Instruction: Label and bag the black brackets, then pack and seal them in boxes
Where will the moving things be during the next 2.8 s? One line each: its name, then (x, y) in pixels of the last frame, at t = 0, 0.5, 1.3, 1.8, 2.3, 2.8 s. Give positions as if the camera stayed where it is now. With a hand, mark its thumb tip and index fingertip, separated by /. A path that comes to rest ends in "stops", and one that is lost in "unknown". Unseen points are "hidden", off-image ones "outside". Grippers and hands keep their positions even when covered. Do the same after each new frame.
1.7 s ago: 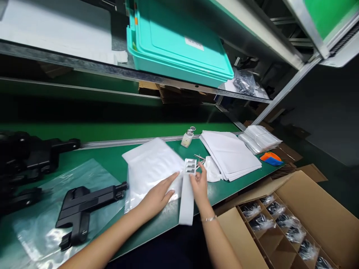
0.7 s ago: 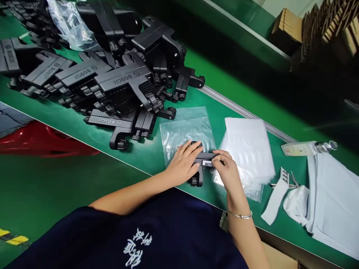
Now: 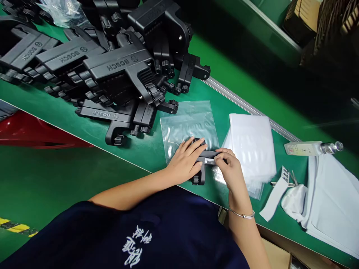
black plastic bracket: (202, 158) (202, 159) (207, 162) (216, 167) (257, 196) (251, 202)
small black and white label: (209, 161) (208, 161) (213, 165) (218, 167) hidden hidden
clear plastic bag: (189, 133) (189, 133) (189, 133) (192, 137) (199, 113) (203, 131)
left hand: (199, 162)/(207, 146) (198, 162)/(207, 147) (209, 171)/(214, 165) (185, 152)/(192, 140) (210, 137)/(213, 124) (206, 150)/(211, 148)
right hand: (216, 157)/(216, 163) (214, 157)/(215, 163) (218, 166)/(218, 151) (222, 173)/(225, 160) (251, 199)/(263, 189) (253, 204)/(235, 191)

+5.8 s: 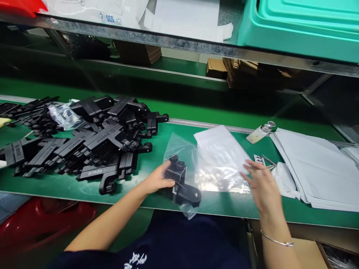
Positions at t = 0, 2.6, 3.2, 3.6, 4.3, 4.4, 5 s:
black plastic bracket: (106, 138) (151, 156) (199, 182) (200, 181) (209, 188) (206, 184) (199, 183)
left hand: (175, 183)/(180, 165) (157, 157)/(160, 149) (195, 172)/(194, 165) (193, 171)/(193, 163) (195, 196)/(200, 177) (194, 190)/(195, 170) (191, 182)/(189, 167)
right hand: (251, 172)/(244, 163) (207, 194)/(208, 173) (219, 189)/(218, 172) (226, 187)/(221, 182) (219, 193)/(222, 179) (218, 194)/(219, 181) (224, 184)/(219, 183)

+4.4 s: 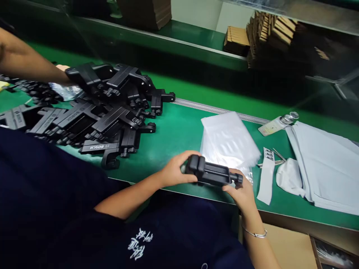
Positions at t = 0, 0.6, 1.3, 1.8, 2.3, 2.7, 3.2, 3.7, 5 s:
black plastic bracket: (210, 172) (205, 170) (204, 166) (205, 162) (206, 162) (210, 164) (211, 162) (212, 162) (212, 166)
left hand: (198, 177)/(200, 157) (196, 169)/(194, 153) (193, 150)/(195, 148) (193, 147)/(196, 146) (197, 158)/(195, 146) (200, 159)/(198, 145) (202, 155)/(201, 145) (202, 157)/(201, 144) (203, 169)/(200, 148)
right hand: (221, 182)/(224, 170) (230, 174)/(224, 172) (222, 172)/(222, 172) (225, 168)/(223, 163) (227, 163)/(222, 163) (229, 164)/(222, 166) (234, 166)/(231, 163) (232, 165)/(225, 166) (232, 165)/(225, 166)

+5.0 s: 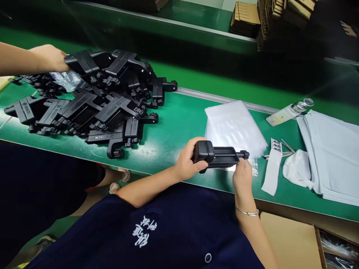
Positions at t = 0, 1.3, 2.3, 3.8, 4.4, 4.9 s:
black plastic bracket: (216, 156) (223, 158) (216, 158) (191, 143) stops
white label backing strip: (273, 167) (273, 167) (273, 167) (250, 179) (251, 186) (266, 167)
small black and white label: hidden hidden hidden hidden (265, 172) (298, 142)
left hand: (206, 159)/(204, 137) (217, 157)/(218, 131) (197, 143)/(208, 148) (257, 167)/(259, 150) (271, 162)/(261, 167) (223, 143)/(224, 131)
right hand: (237, 156)/(229, 158) (240, 154)/(232, 152) (238, 162)/(236, 158) (258, 173)/(254, 172) (264, 189)/(261, 186) (280, 156)/(293, 147)

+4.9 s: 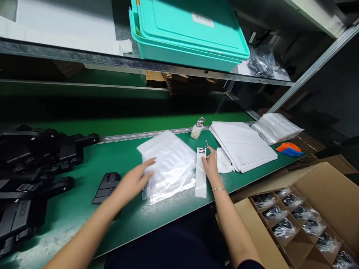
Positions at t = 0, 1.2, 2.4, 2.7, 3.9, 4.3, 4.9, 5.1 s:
black plastic bracket: (111, 190) (111, 200) (111, 201) (111, 201) (115, 200) (116, 200) (175, 186) (190, 193)
small black and white label: (207, 144) (130, 197) (131, 198) (130, 197) (132, 197) (131, 196) hidden hidden
left hand: (150, 173)/(152, 160) (117, 195)/(121, 181) (117, 195)/(121, 182) (117, 195)/(120, 182) (126, 213)/(136, 200) (103, 222)/(111, 207) (163, 170)/(164, 169) (174, 165)/(174, 167)
right hand: (204, 159)/(207, 149) (135, 190)/(136, 195) (135, 190)/(136, 195) (135, 190)/(136, 195) (142, 195)/(138, 181) (142, 195)/(136, 183) (181, 194)/(185, 182) (192, 196)/(198, 185)

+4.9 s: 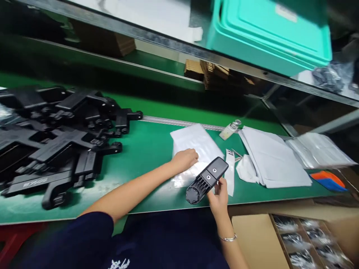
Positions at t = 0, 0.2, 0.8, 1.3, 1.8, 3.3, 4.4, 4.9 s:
black plastic bracket: (208, 179) (219, 190) (222, 175) (219, 170) (209, 170) (175, 170) (182, 190) (211, 205)
clear plastic bag: (194, 153) (196, 157) (187, 144) (150, 158) (151, 159) (159, 164) (194, 197) (212, 204)
clear plastic bag: hidden hidden (179, 143) (135, 147) (141, 148) (154, 149) stops
left hand: (193, 161)/(193, 159) (202, 159)/(200, 161) (175, 141)/(174, 146) (167, 179)/(169, 163) (158, 158)/(159, 154) (156, 171)/(163, 166) unknown
right hand: (208, 188)/(214, 179) (218, 194)/(226, 186) (220, 187)/(224, 179) (220, 182)/(212, 179) (209, 180)/(204, 176) (180, 178)/(185, 174) (182, 193)/(175, 183) (211, 185)/(210, 184)

